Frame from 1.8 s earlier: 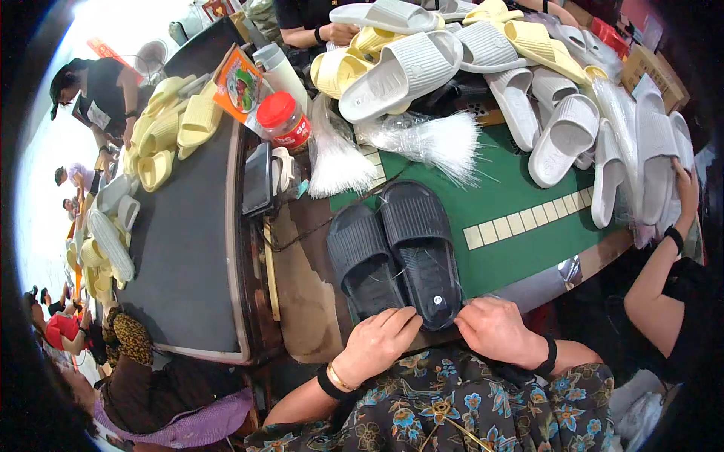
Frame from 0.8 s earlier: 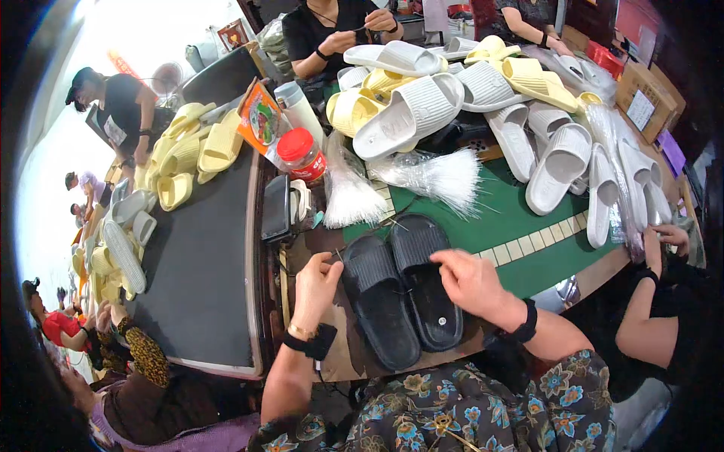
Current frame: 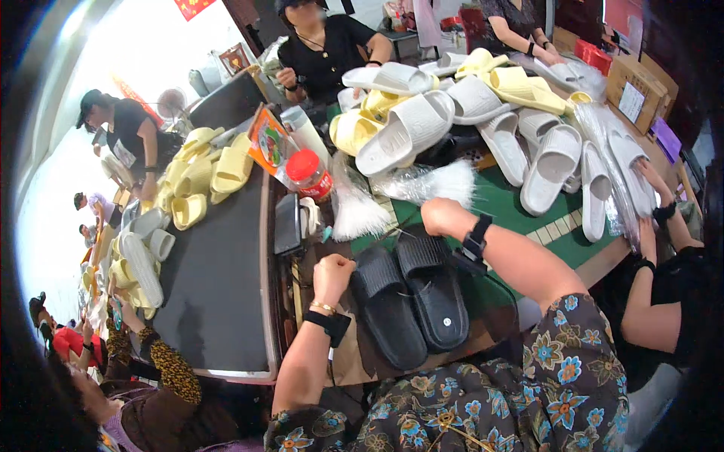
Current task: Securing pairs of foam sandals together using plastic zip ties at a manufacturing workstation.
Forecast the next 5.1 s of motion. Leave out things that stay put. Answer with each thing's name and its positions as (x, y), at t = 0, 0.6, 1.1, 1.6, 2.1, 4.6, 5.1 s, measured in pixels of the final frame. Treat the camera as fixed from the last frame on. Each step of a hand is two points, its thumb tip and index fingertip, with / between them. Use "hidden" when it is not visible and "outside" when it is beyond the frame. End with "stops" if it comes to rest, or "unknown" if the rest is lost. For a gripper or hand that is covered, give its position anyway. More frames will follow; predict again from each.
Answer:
black foam sandal with size sticker: (433, 289) (433, 289) (433, 289) (433, 289) (433, 289) (441, 270) (425, 268)
thin clear plastic zip tie: (387, 234) (389, 236) (389, 243) (390, 246) (382, 250) hidden hidden
left hand: (353, 263)/(346, 264) (387, 245)/(387, 240) (386, 254)/(386, 249) (389, 254)/(388, 251) (383, 259)/(374, 247) outside (438, 407)/(461, 407)
right hand: (436, 228)/(433, 223) (392, 230)/(394, 234) (394, 241)/(391, 239) (395, 243)/(392, 243) (389, 250)/(386, 249) (425, 302)/(436, 282) (403, 294)/(433, 287)

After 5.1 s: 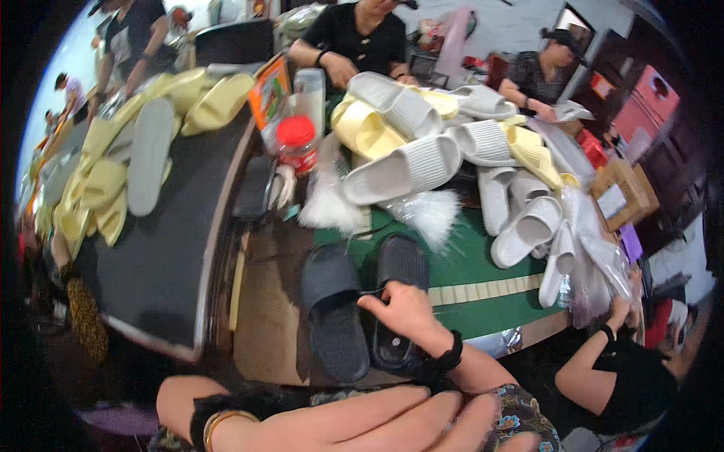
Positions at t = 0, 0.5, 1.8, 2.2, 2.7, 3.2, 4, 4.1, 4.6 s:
black foam sandal: (334, 311) (360, 308) (494, 246) stops
black foam sandal with size sticker: (402, 282) (412, 281) (529, 268) stops
light gray foam sandal: (149, 155) (149, 155) (118, 187) (259, 243) (328, 307) (341, 309) (373, 306) stops
light gray foam sandal with size sticker: hidden hidden (173, 122) (400, 269) (400, 327) (404, 317) (414, 297) stops
left hand: (473, 439)/(532, 434) (330, 440)/(362, 423) (108, 246)/(146, 209) (179, 388)/(272, 306) (287, 330)/(304, 321) (311, 339)/(302, 302) (386, 354)/(389, 344) (387, 355)/(390, 345) (360, 322)/(366, 322)
right hand: (363, 300)/(391, 301) (392, 295)/(404, 301) (469, 264)/(470, 263) (441, 245)/(431, 238) (451, 286)/(451, 279) (425, 316)/(439, 287) (381, 337)/(378, 301) (381, 337)/(376, 300) (393, 338)/(393, 310)

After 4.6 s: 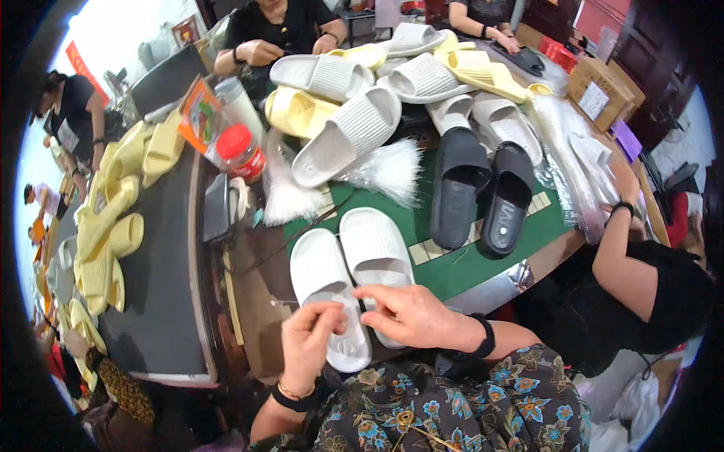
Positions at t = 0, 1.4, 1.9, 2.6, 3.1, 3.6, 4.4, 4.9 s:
thin clear plastic zip tie: (348, 303) (380, 361) (379, 361) (366, 355) (334, 291) (339, 278) (324, 225) (334, 225)
left hand: (333, 311)/(340, 308) (344, 341)/(336, 353) (341, 338)/(333, 351) (333, 321)/(328, 335) (298, 286)/(300, 297) (292, 256)/(285, 259) (306, 219)/(311, 211) (325, 226)/(325, 226)
right hand: (368, 318)/(359, 289) (411, 366)/(430, 363) (411, 363)/(421, 361) (393, 356)/(410, 355) (373, 293)/(381, 290) (386, 287)/(379, 273) (380, 285)/(374, 272) (377, 292)/(370, 280)

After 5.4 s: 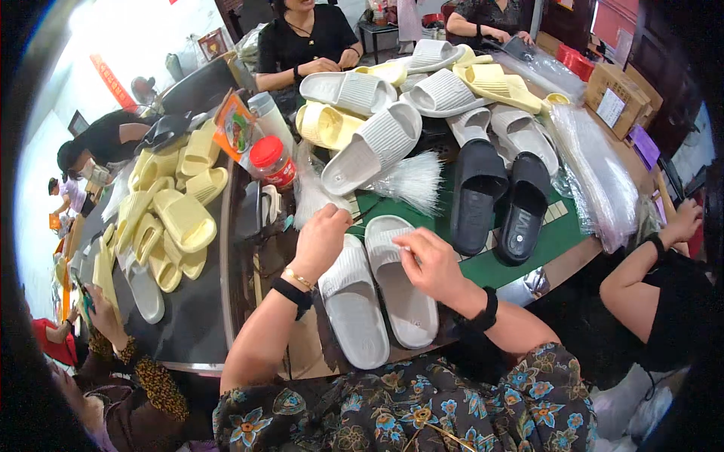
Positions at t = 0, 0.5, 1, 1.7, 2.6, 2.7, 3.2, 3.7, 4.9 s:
light gray foam sandal: (352, 303) (352, 303) (352, 303) (352, 303) (352, 303) (352, 303) (352, 303) (447, 223) (463, 154)
light gray foam sandal with size sticker: (400, 282) (400, 282) (400, 282) (400, 282) (400, 282) (400, 282) (402, 282) (487, 196) (514, 158)
yellow foam sandal: (184, 219) (184, 219) (184, 219) (184, 219) (184, 219) (184, 219) (184, 219) (171, 224) (341, 329)
thin clear plastic zip tie: (371, 229) (354, 228) (356, 237) (357, 239) (366, 237) (365, 236) hidden hidden hidden
left hand: (345, 226)/(346, 226) (345, 235)/(338, 221) (347, 241)/(340, 214) (348, 242)/(340, 215) (362, 242)/(360, 215) (361, 242)/(359, 215) (196, 244)/(164, 237) (175, 254)/(168, 243) (311, 292)/(313, 280)
right hand: (403, 254)/(398, 243) (367, 233)/(364, 232) (365, 238)/(364, 236) (365, 239)/(364, 237) (369, 241)/(371, 239) (370, 241)/(370, 238) (387, 278)/(376, 246) (497, 152)/(484, 126) (408, 304)/(403, 269)

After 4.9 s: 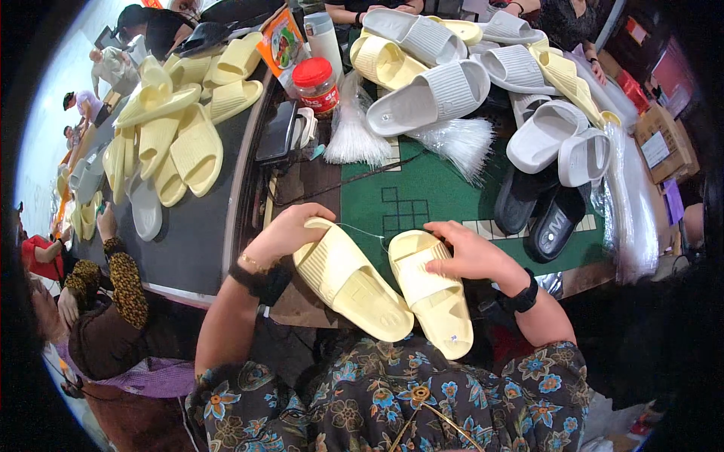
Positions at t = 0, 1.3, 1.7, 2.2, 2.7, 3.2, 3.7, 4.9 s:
yellow foam sandal: (352, 280) (361, 269) (362, 267) (618, 162) stops
yellow foam sandal with size sticker: (431, 293) (420, 267) (421, 268) (423, 272) (423, 272) (422, 266) (414, 269) (595, 198)
yellow foam sandal: (196, 149) (196, 149) (196, 149) (196, 149) (196, 149) (196, 149) (179, 173) (421, 320)
yellow foam sandal with size sticker: (170, 181) (170, 181) (170, 181) (170, 181) (170, 181) (170, 181) hidden (436, 235)
left hand: (326, 232)/(330, 219) (362, 205)/(359, 190) (374, 202)/(371, 199) (381, 213)/(379, 206) (385, 210)/(385, 204) (247, 157)/(220, 146) (199, 167)/(184, 164) (355, 247)/(396, 245)
right hand: (427, 270)/(428, 230) (395, 211)/(392, 196) (388, 211)/(387, 200) (390, 206)/(391, 204) (396, 205)/(398, 203) (416, 213)/(421, 187) (438, 248)/(425, 215) (459, 218)/(459, 193)

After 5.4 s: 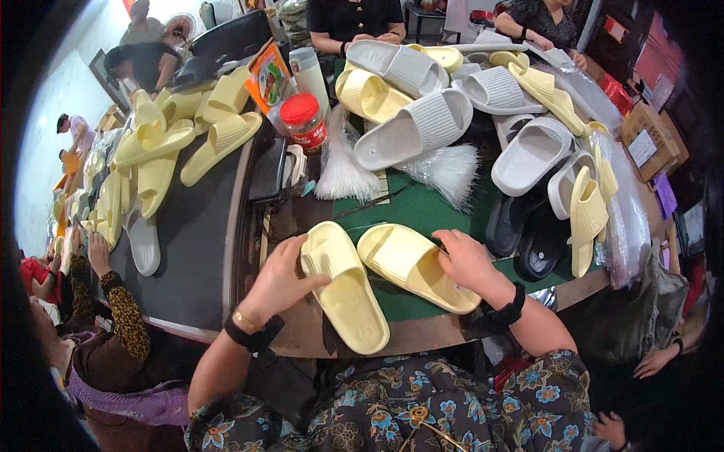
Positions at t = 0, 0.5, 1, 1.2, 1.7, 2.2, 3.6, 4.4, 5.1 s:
yellow foam sandal with size sticker: (416, 267) (406, 277) stops
thin clear plastic zip tie: hidden hidden hidden hidden hidden hidden (459, 197) (451, 217) (441, 241)
left hand: (324, 279)/(305, 237) (354, 286)/(343, 245) (373, 247)/(360, 222) (382, 239)/(362, 214) (376, 240)/(359, 229) (376, 238)/(353, 233) (355, 272)/(347, 252) (361, 285)/(359, 267) (433, 265)/(436, 256)
right hand: (439, 256)/(439, 236) (446, 268)/(449, 257) (561, 317)/(551, 308) (568, 326)/(558, 320) (597, 350)/(587, 346) (635, 368)/(625, 363) (462, 206)/(466, 200) (466, 228)/(470, 229) (444, 207)/(441, 191)

